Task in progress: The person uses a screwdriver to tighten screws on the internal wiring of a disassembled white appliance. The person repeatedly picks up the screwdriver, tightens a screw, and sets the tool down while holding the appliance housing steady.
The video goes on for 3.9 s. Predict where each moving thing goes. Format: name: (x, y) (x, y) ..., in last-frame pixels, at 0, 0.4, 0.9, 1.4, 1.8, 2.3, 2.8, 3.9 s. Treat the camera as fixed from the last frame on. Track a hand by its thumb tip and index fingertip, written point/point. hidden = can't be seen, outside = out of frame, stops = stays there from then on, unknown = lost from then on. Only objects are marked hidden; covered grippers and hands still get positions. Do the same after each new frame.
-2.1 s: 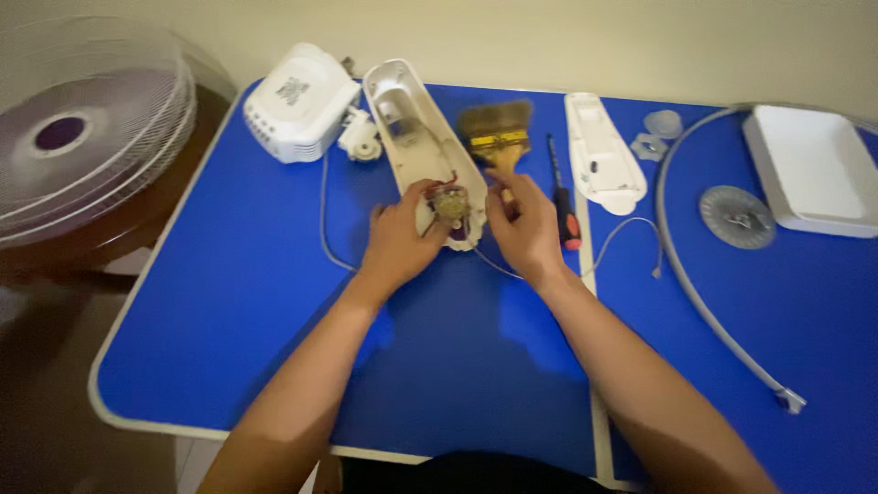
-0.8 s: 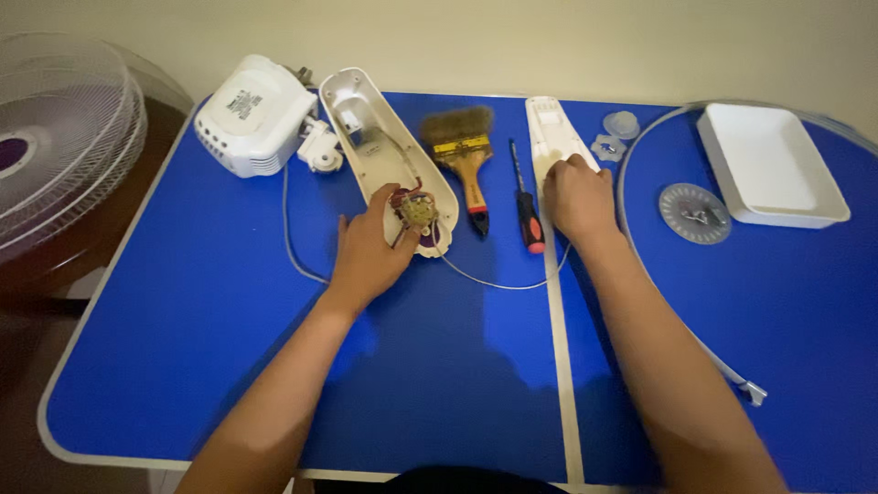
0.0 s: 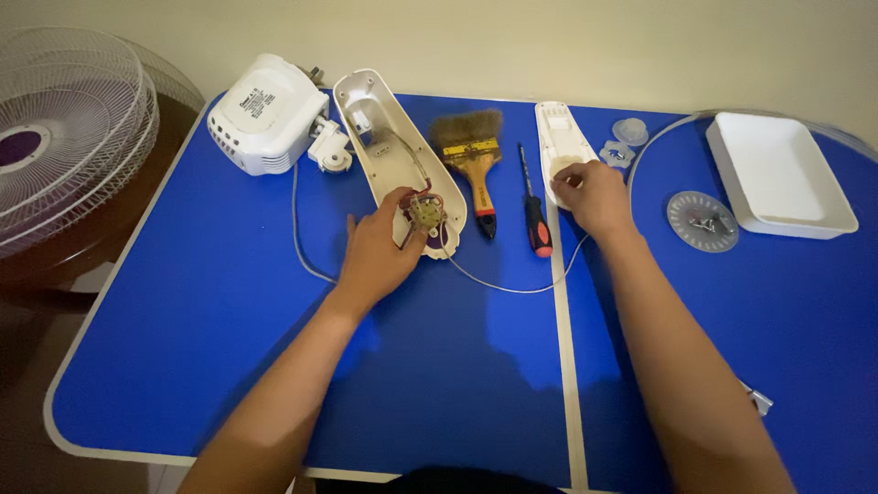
right hand: (555, 186)/(559, 181) (557, 180)/(557, 177) (496, 197)/(494, 188) (441, 234)/(431, 228) (440, 242)/(431, 234) (438, 242)/(433, 233) (442, 230)/(437, 220) (439, 235)/(433, 232)

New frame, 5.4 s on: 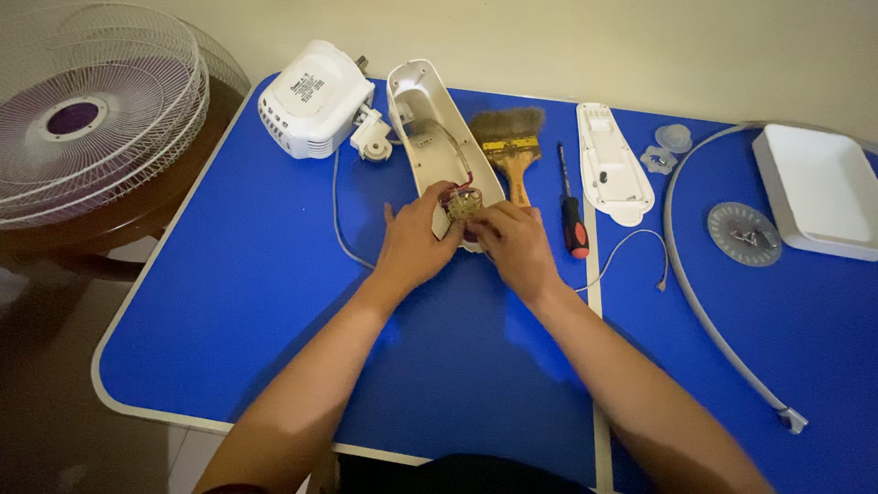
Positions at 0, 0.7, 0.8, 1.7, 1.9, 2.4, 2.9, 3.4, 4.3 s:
black and red screwdriver: (569, 203) (569, 203) (569, 203) (569, 203) (565, 203) (606, 175) (570, 219) stops
left hand: (461, 224)/(451, 183) (464, 222)/(453, 183) (465, 223)/(454, 184) (469, 220)/(454, 180) (477, 214)/(458, 176) stops
right hand: (474, 228)/(471, 222) (476, 220)/(473, 213) (475, 220)/(472, 213) (577, 206)/(603, 214) (560, 221)/(590, 233) (632, 183)/(639, 188) (607, 217)/(616, 212) (603, 222)/(610, 217) (605, 219)/(612, 219)

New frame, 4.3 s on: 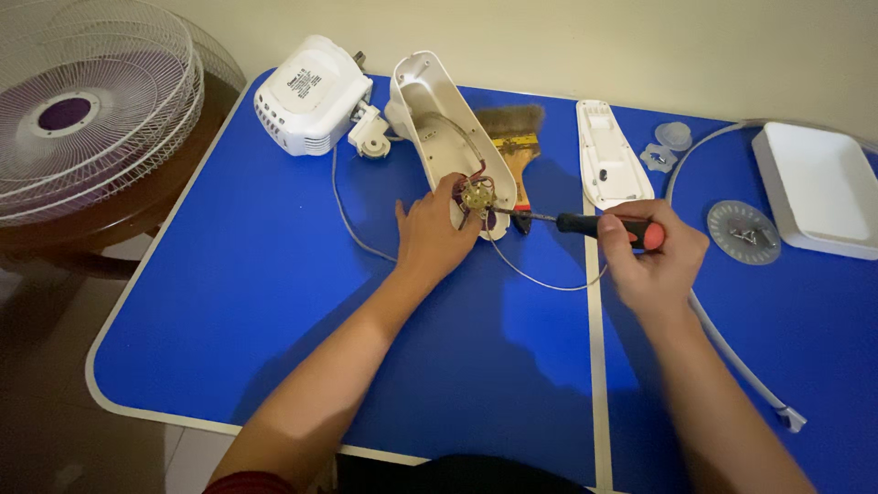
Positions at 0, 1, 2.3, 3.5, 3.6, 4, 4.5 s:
black and red screwdriver: (572, 222) (559, 230) (551, 219) stops
right hand: (609, 217)/(615, 218) (577, 231)/(604, 211) (583, 208)/(624, 235) (575, 217)/(602, 210) (576, 229)/(600, 200) (582, 213)/(619, 237) (575, 220)/(623, 239)

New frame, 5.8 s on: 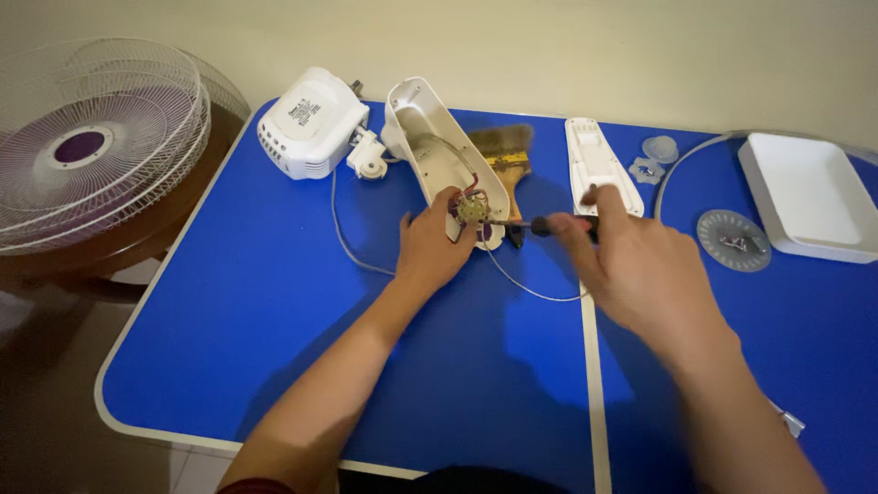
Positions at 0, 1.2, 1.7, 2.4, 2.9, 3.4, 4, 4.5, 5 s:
right hand: (563, 226)/(598, 209) (566, 214)/(598, 239) (548, 244)/(565, 229) (540, 218)/(568, 218) (540, 246)/(553, 224) (532, 249)/(561, 233) (525, 232)/(572, 192) (539, 226)/(565, 217) (553, 240)/(568, 222)

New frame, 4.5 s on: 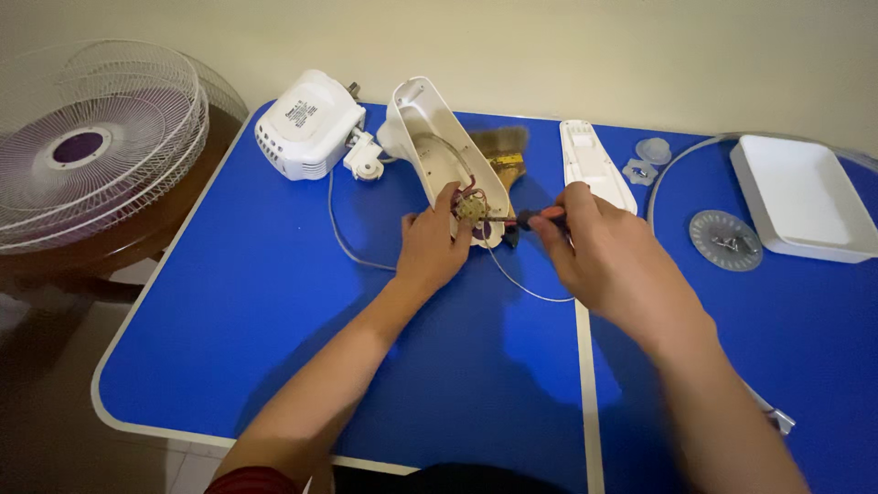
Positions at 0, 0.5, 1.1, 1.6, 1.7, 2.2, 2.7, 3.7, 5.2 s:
black and red screwdriver: (530, 220) (533, 223) (527, 219) (594, 192) (584, 206) (557, 220) stops
right hand: (534, 223)/(560, 215) (549, 237)/(563, 220) (535, 218)/(559, 213) (611, 205)/(617, 188) (595, 224)/(600, 204) (564, 243)/(570, 228) (581, 197)/(578, 194) (583, 190)/(583, 191) (479, 211)/(474, 206)

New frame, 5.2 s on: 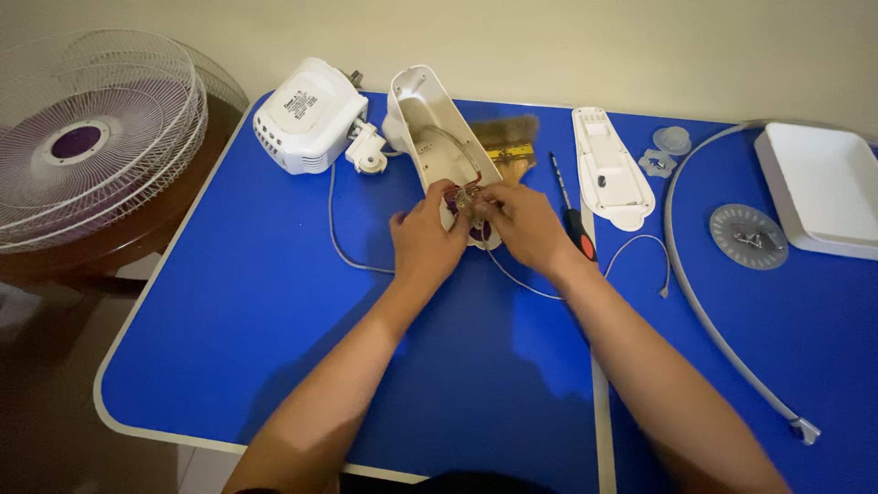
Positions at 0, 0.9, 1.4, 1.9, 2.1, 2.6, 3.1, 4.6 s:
black and red screwdriver: (571, 215) (571, 215) (571, 215) (566, 217) (564, 218) (605, 147) (567, 204) (565, 208)
right hand: (483, 208)/(479, 202) (468, 190)/(463, 186) (458, 198)/(467, 191) (513, 186)/(522, 180) (547, 237)/(585, 228) (622, 173)/(636, 164) (602, 198)/(599, 194) (597, 207)/(600, 195)

